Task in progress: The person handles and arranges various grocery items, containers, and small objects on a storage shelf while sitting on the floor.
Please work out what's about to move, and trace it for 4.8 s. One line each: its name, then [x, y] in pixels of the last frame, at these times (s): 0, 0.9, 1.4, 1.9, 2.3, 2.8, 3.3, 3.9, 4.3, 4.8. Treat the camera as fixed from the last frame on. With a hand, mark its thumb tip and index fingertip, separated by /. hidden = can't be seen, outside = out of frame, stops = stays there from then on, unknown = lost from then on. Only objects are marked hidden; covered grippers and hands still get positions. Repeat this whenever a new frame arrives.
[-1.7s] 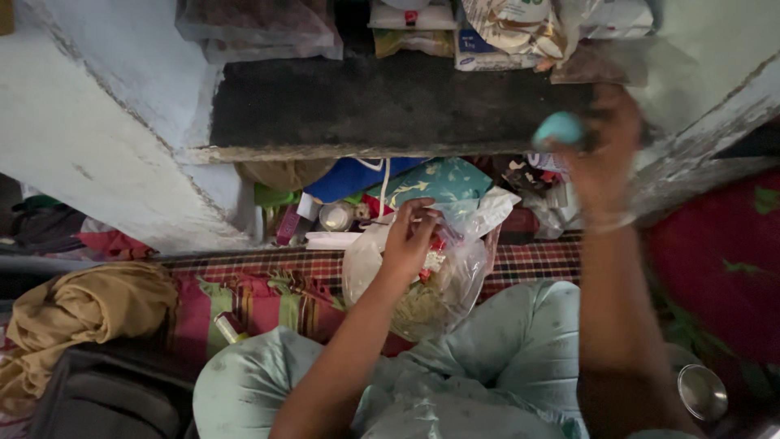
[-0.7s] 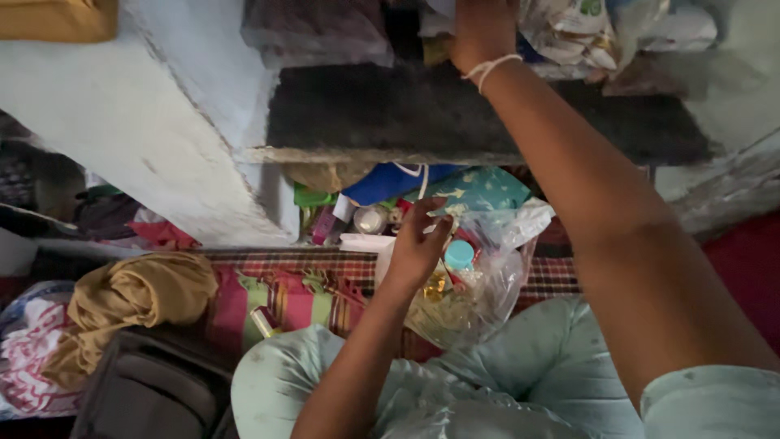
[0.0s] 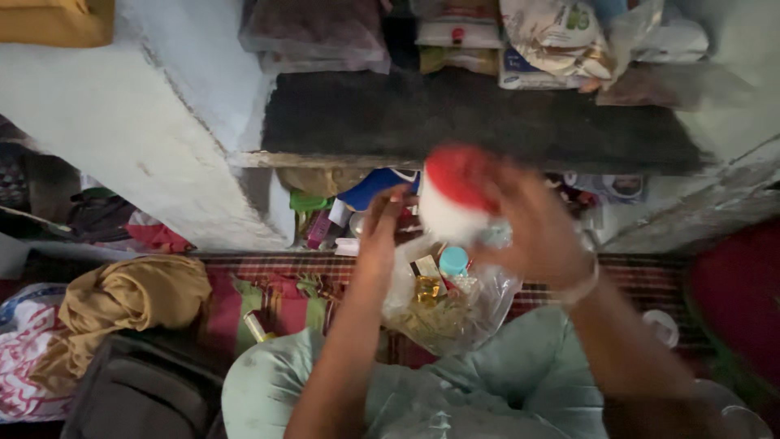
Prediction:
white container with red lid: [459, 193] [438, 221] [441, 228] [441, 228] [441, 228] [435, 236] [404, 225] stops
light blue perforated plastic basket: hidden hidden hidden hidden [477, 258] [476, 215] [445, 202] stops
clear bag of pale grain: hidden hidden hidden hidden hidden hidden outside outside outside [459, 252]
clear plastic bag of small groceries: [448, 299] [454, 305] [494, 269] stops
left hand: [396, 202]/[404, 191] [453, 251]/[449, 237] [435, 229]/[425, 199] [417, 222]/[409, 194] [419, 223]/[416, 215] [428, 239]/[411, 211] [344, 43]/[311, 15] outside outside [416, 272]/[391, 236]
right hand: [466, 243]/[474, 171] [411, 270]/[402, 243] [554, 131]/[552, 125] unknown

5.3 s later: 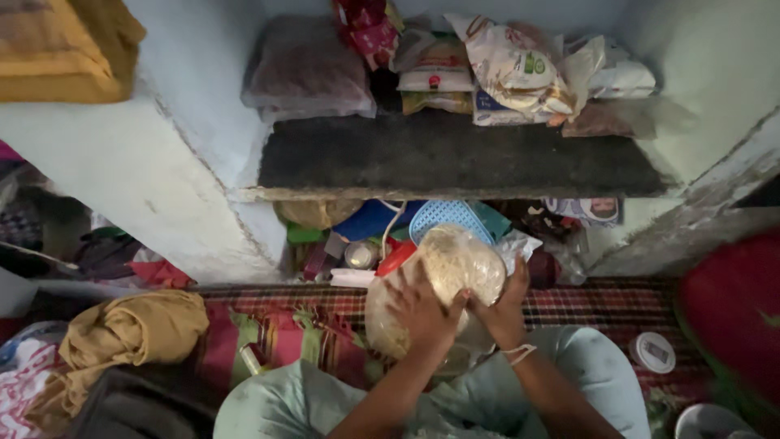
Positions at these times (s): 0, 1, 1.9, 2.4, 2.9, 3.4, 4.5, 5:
clear bag of pale grain: [448, 278] [428, 297] [441, 331] stops
strip of red and pink sachets: [368, 29] [368, 29] [364, 1] [396, 30] [495, 162] [475, 209] [448, 235] [476, 255]
left hand: [463, 294]/[421, 266] [434, 326]/[405, 277] [400, 83]/[394, 55] [373, 112]/[358, 93] [459, 194]/[431, 145] [454, 210]/[439, 190] [441, 231]/[441, 211] [465, 259]/[464, 233]
right hand: [466, 292]/[515, 254] [441, 359]/[452, 280] [392, 69]/[387, 39] [421, 31]/[443, 13] [547, 171]/[579, 145] [497, 205]/[489, 176] [485, 227]/[487, 191] [496, 219]/[494, 216]

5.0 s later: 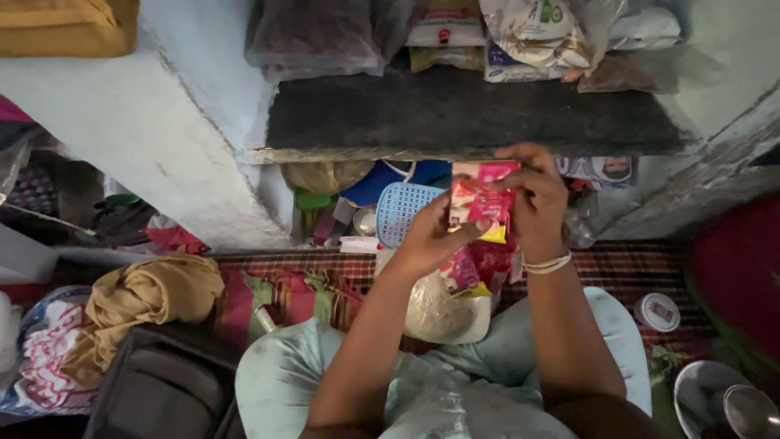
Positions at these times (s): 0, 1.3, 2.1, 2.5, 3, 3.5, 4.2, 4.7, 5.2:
strip of red and pink sachets: [481, 213] [490, 174] [584, 99] [508, 175] [458, 158] [451, 185] [534, 115] [505, 135] [454, 172]
left hand: [470, 220]/[470, 194] [446, 198]/[444, 179] [467, 260]/[454, 254] [419, 192]/[420, 134] [453, 178]/[446, 136] [455, 184]/[427, 139] [444, 229]/[438, 218] [467, 201]/[454, 188] [437, 176]/[442, 162]
right hand: [503, 178]/[500, 174] [476, 168]/[481, 133] [667, 46]/[715, 22] [527, 166]/[515, 149] [482, 164]/[486, 107] [457, 194]/[457, 132] [579, 102]/[620, 62] [545, 117]/[561, 74] [479, 199]/[466, 186]

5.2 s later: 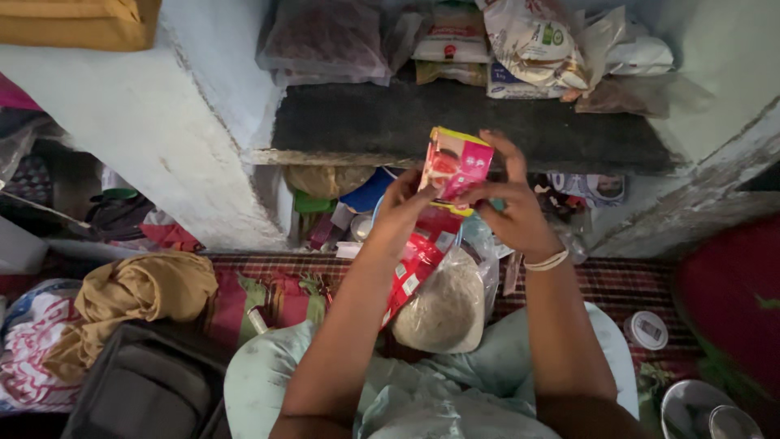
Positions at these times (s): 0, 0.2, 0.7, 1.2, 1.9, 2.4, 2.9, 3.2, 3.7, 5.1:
strip of red and pink sachets: [452, 180] [452, 169] [467, 191] [479, 178] [492, 187] [467, 189] [470, 184] [466, 182] [527, 139] [478, 182]
left hand: [436, 184]/[441, 170] [435, 181]/[433, 150] [433, 189]/[442, 183] [466, 201]/[452, 155] [432, 187]/[453, 161] [470, 211]/[430, 133] [483, 229]/[446, 127] [477, 208]/[446, 124] [449, 187]/[456, 177] [435, 167]/[448, 165]
right hand: [476, 208]/[464, 194] [476, 204]/[496, 138] [465, 195]/[472, 176] [497, 186]/[513, 140] [483, 194]/[508, 158] [526, 202]/[501, 134] [468, 210]/[493, 136] [468, 212]/[503, 143] [528, 163]/[586, 127] [480, 198]/[506, 149]

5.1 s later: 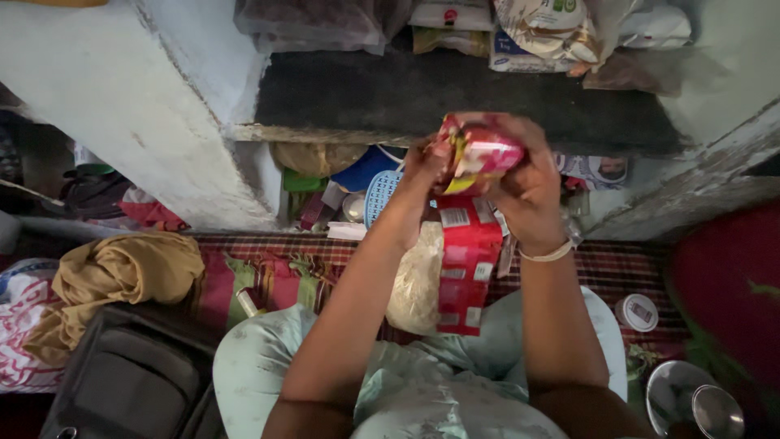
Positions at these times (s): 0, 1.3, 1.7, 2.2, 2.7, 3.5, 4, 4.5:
strip of red and pink sachets: [478, 165] [479, 160] [476, 196] [447, 184] [454, 221] [405, 207] [409, 201] [401, 188]
left hand: [432, 148]/[445, 145] [478, 196]/[419, 124] [446, 178]/[440, 152] [454, 217]/[416, 138] [426, 196]/[415, 185] [407, 219]/[381, 187] [396, 210]/[360, 183] [376, 152]/[332, 131]
right hand: [480, 182]/[510, 129] [485, 204]/[482, 152] [457, 217]/[484, 178] [466, 212]/[447, 193] [463, 211]/[453, 192] [433, 209]/[426, 192] [420, 216]/[433, 171] [449, 197]/[441, 168]

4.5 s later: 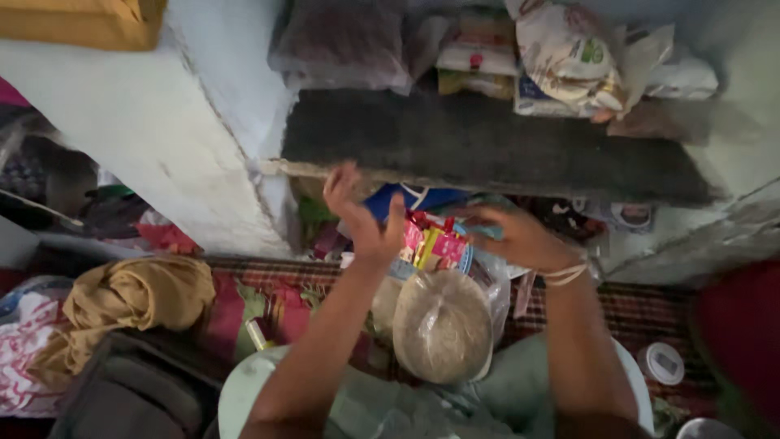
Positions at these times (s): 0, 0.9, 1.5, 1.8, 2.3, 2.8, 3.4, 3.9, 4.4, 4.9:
small clear packet of brown spice: [441, 37] [437, 22] [439, 82] [414, 94] [440, 147] [436, 271] [445, 281] stops
large clear packet of dark reddish food: [341, 43] [341, 43] [341, 43] [341, 43] [341, 43] [341, 43] [341, 43] [333, 26] [330, 19] [403, 145]
left hand: [397, 190]/[355, 171] [403, 77]/[357, 62] [409, 87]/[396, 98] [378, 70]/[378, 87] [401, 151]/[389, 136] [400, 276]/[383, 261] [433, 232]/[424, 205] [316, 71]/[289, 60] [277, 71]/[300, 69] [349, 161]/[331, 160]
right hand: [467, 236]/[460, 206] [441, 8]/[450, 6] [487, 57]/[464, 48] [433, 110]/[424, 96] [475, 164]/[467, 137] [460, 259]/[481, 231] [449, 238]/[442, 215] [379, 47]/[390, 76] [392, 55]/[385, 59] [464, 176]/[467, 135]

